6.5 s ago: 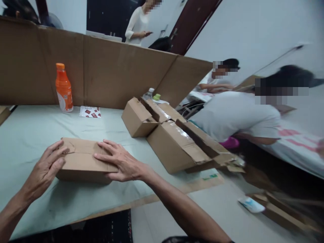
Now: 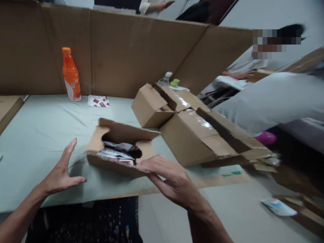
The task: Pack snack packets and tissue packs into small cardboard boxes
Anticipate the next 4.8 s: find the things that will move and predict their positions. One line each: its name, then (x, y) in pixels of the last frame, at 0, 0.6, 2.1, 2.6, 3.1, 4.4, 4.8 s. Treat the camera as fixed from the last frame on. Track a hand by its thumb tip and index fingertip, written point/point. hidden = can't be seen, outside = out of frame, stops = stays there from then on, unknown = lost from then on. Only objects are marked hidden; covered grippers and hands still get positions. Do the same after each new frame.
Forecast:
small cardboard box with torn flaps: (122, 148) (104, 171) hidden hidden (18, 101) stops
small cardboard box with ragged edges: (151, 107) (151, 107) (151, 107) (146, 104) (138, 110) (98, 154) (87, 157)
pink and white snack packets: (117, 153) (99, 175) (101, 103) stops
red-edged nut snack packets: hidden hidden hidden hidden hidden (162, 82) (113, 119)
left hand: (84, 176)/(74, 141) (76, 191)/(64, 148) unknown
right hand: (147, 170)/(135, 171) (102, 170)/(96, 170) (113, 115)/(111, 114) (155, 104)/(164, 93) (148, 110)/(146, 107) (152, 102)/(146, 96) (118, 111)/(118, 113)

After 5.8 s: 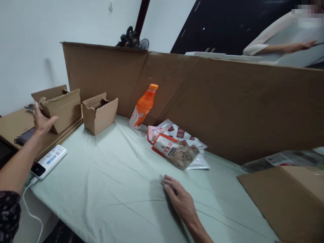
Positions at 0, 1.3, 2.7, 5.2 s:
small cardboard box with ragged edges: (60, 109) hidden (83, 94) hidden
right hand: (165, 184)/(160, 181) (162, 189)/(157, 184) (161, 189)/(158, 184) outside

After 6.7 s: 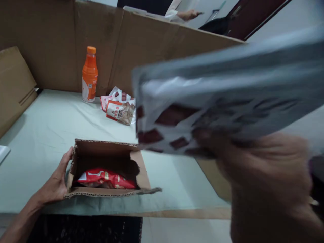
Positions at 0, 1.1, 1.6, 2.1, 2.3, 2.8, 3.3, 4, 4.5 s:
small brown cardboard box: (109, 170) (103, 163) (65, 130) (41, 83) (51, 78) stops
small taped cardboard box: (183, 122) (183, 122) (183, 122) (183, 122) (189, 117) (181, 124) (161, 196) (154, 193) hidden
white Super Meal packet: (218, 105) (123, 121) stops
red snack packet: (106, 180) (166, 73) (129, 96) stops
bunch of red snack packets: hidden hidden hidden hidden hidden hidden (168, 199) (141, 191) (180, 156)
left hand: (83, 187)/(72, 147) (80, 185)/(71, 146) (59, 154)/(30, 127) (49, 98)/(14, 89) unknown
right hand: (194, 129)/(190, 138) (156, 90)/(147, 88) (127, 125)/(124, 123) (158, 149)/(154, 145) (193, 133)/(196, 125) (191, 124)/(188, 122) outside/(195, 239) (150, 188)/(145, 193) (204, 159)/(200, 159)

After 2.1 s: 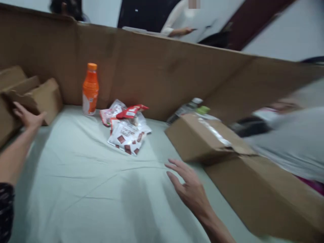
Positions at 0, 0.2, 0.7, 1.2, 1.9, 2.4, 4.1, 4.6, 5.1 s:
small brown cardboard box: (39, 101) (50, 95) stops
small taped cardboard box: (195, 138) (201, 134) (192, 142) outside outside hidden hidden (9, 137) (9, 137)
small cardboard box with long flaps: (263, 196) (263, 196) (263, 196) (263, 196) (263, 196) (263, 196) (263, 196) (285, 206) outside
bunch of red snack packets: hidden hidden hidden outside (152, 238) (208, 211) (120, 115) (126, 118) (126, 118)
right hand: (168, 172)/(163, 167) (209, 154)/(211, 144) (205, 143)/(200, 140) unknown

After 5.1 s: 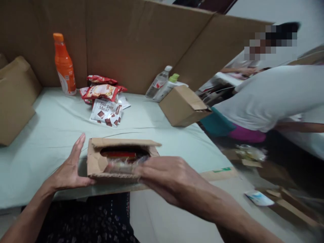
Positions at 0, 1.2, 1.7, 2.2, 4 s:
small cardboard box with long flaps: (122, 160) (123, 166) (46, 113) (39, 93) (37, 87)
colourful noodle snack packet: (122, 161) hidden (131, 118) (132, 117) (126, 112)
left hand: (94, 178)/(85, 136) (91, 187)/(86, 144) (46, 134)/(9, 118) (46, 105)/(12, 98) (72, 125)/(68, 121)

